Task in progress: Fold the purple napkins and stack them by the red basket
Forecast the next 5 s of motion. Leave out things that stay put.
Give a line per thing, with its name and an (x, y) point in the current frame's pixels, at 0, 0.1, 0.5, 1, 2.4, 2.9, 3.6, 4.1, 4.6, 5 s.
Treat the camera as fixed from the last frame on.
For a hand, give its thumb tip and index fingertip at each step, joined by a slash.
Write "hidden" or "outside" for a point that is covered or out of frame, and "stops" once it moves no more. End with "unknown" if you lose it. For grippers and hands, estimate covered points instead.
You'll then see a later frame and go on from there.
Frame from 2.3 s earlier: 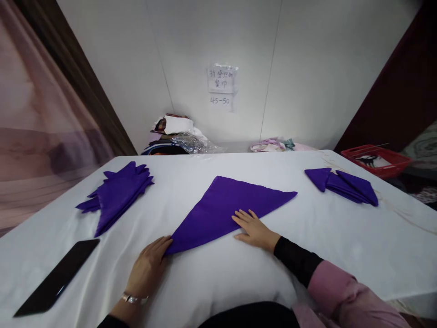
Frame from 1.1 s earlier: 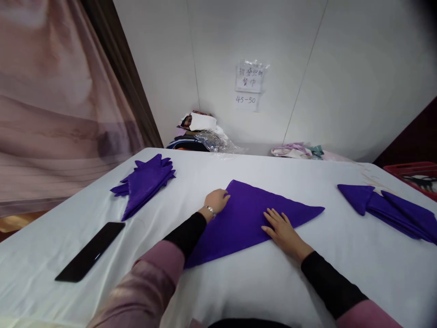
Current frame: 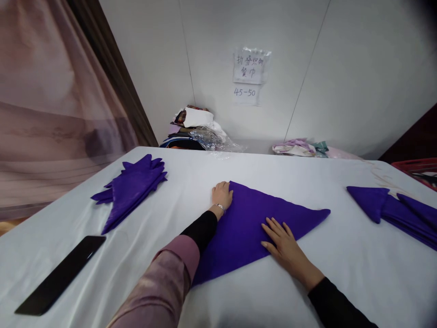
purple cloth napkin: (244, 226) (244, 226) (244, 226) (244, 226) (252, 244) (265, 231) stops
left hand: (232, 191)/(231, 185) (237, 195)/(235, 187) (233, 192)/(229, 186) (185, 247)/(184, 241) (226, 228)/(231, 234) (245, 216)/(241, 221) (254, 214)/(247, 216) (254, 214)/(247, 217) (252, 211)/(243, 215) (250, 211)/(243, 216)
right hand: (263, 243)/(260, 225) (262, 243)/(260, 225) (263, 242)/(261, 226) (256, 249)/(255, 229) (241, 289)/(239, 294) (302, 219)/(299, 217) (298, 206)/(296, 204) (301, 198)/(304, 204) (304, 199)/(311, 206) (304, 203)/(309, 208)

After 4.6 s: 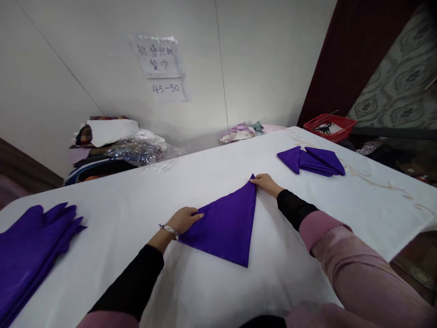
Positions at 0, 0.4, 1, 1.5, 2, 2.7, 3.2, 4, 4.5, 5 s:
purple cloth napkin: (227, 225) (227, 226) (227, 226) (227, 224) (232, 219) (236, 215) (238, 217) stops
left hand: (205, 215)/(199, 223) (205, 215)/(199, 223) (202, 213)/(199, 221) (201, 215)/(198, 216) (228, 229)/(226, 212) (255, 260)/(252, 231) (249, 250)/(244, 223) (179, 211)/(183, 204) (183, 210)/(183, 210) (182, 205)/(182, 210)
right hand: (250, 181)/(256, 184) (251, 183)/(256, 186) (254, 182)/(257, 184) (255, 184)/(256, 184) (265, 185)/(266, 186) (262, 195)/(260, 183) (248, 221)/(246, 204) unknown

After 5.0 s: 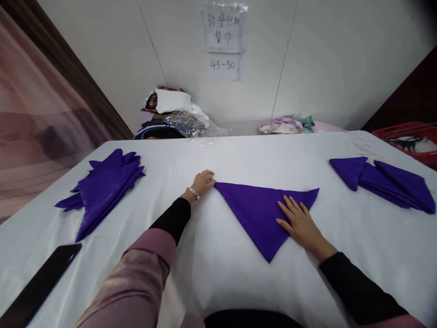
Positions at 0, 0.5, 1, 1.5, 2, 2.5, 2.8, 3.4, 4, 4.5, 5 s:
purple cloth napkin: (265, 212) (264, 212) (264, 212) (264, 212) (264, 212) (262, 213) (248, 222) (231, 226) (231, 222) (230, 220) (235, 226)
left hand: (215, 181)/(214, 185) (218, 184)/(214, 186) (218, 180)/(216, 183) (234, 216)/(232, 197) (226, 191)/(224, 179) (222, 187)/(220, 188) (202, 201)/(199, 204) (250, 257)/(250, 230) (250, 258)/(253, 234) unknown

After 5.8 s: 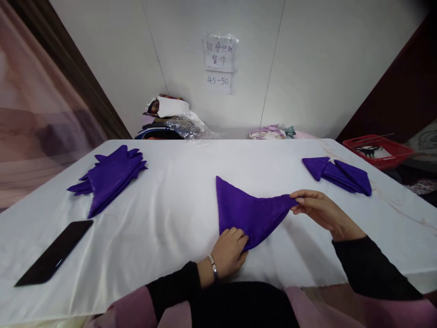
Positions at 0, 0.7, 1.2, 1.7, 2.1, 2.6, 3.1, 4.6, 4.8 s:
purple cloth napkin: (246, 213) (232, 208) (230, 207) (230, 207) (229, 207) (230, 212) stops
left hand: (246, 253)/(250, 242) (228, 250)/(228, 223) (226, 250)/(231, 237) (226, 250)/(232, 238) (227, 242)/(229, 228) (221, 179)/(220, 178) (221, 179)/(218, 180) (218, 176)/(218, 179) (218, 175)/(218, 178)
right hand: (295, 200)/(290, 196) (224, 181)/(225, 181) (221, 181)/(226, 181) (219, 179)/(222, 181) (218, 176)/(223, 180) (217, 175)/(224, 180) (217, 175)/(218, 178) (218, 174)/(219, 176) (218, 174)/(218, 173)

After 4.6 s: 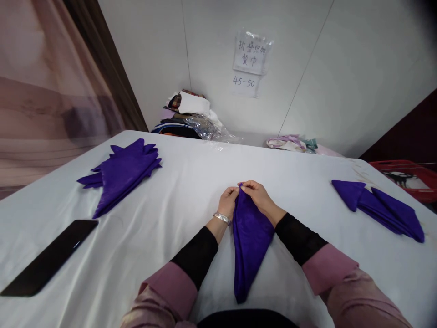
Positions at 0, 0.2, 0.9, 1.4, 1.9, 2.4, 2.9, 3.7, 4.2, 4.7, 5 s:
purple cloth napkin: (251, 236) (251, 236) (252, 238) (252, 238) (251, 237) (252, 236) (254, 234) (250, 238) (249, 237) (250, 235) (251, 224)
left hand: (241, 189)/(239, 192) (241, 189)/(239, 191) (244, 221)/(239, 205) (240, 233)/(238, 212) (238, 234)/(235, 219) (243, 230)/(236, 216) (253, 244)/(251, 239) (246, 277)/(242, 262) (242, 276)/(236, 259) (240, 273)/(237, 267) (224, 255)/(225, 257)
right hand: (241, 188)/(241, 189) (241, 187)/(240, 186) (239, 189)/(239, 191) (237, 191)/(237, 194) (238, 188)/(239, 190) (242, 183)/(243, 186) (247, 179)/(249, 182) (235, 190)/(236, 193) (234, 191)/(234, 192) (240, 186)/(241, 188) (254, 178)/(251, 174)

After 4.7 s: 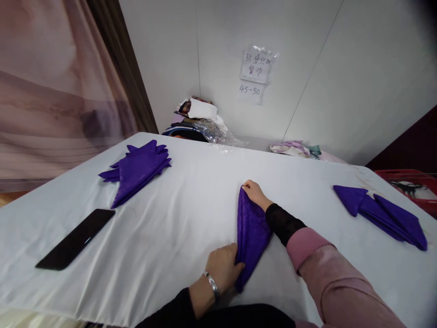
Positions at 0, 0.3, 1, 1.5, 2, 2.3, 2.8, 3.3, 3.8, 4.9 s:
purple cloth napkin: (251, 232) (253, 221) (238, 215) stops
left hand: (240, 266)/(238, 260) (226, 248)/(227, 250) (203, 230)/(208, 232) (226, 232)/(229, 221) (227, 228)/(230, 227) (227, 228)/(230, 226) (226, 229)/(231, 228) (254, 251)/(256, 227) (248, 250)/(256, 229) (253, 251)/(255, 227)
right hand: (243, 187)/(243, 189) (256, 179)/(254, 175) (276, 228)/(269, 226) (277, 225)/(272, 224) (281, 231)/(274, 230) (275, 230)/(272, 226) (276, 230)/(268, 231) (274, 236)/(269, 230) (234, 255)/(238, 222) (285, 226)/(283, 218)

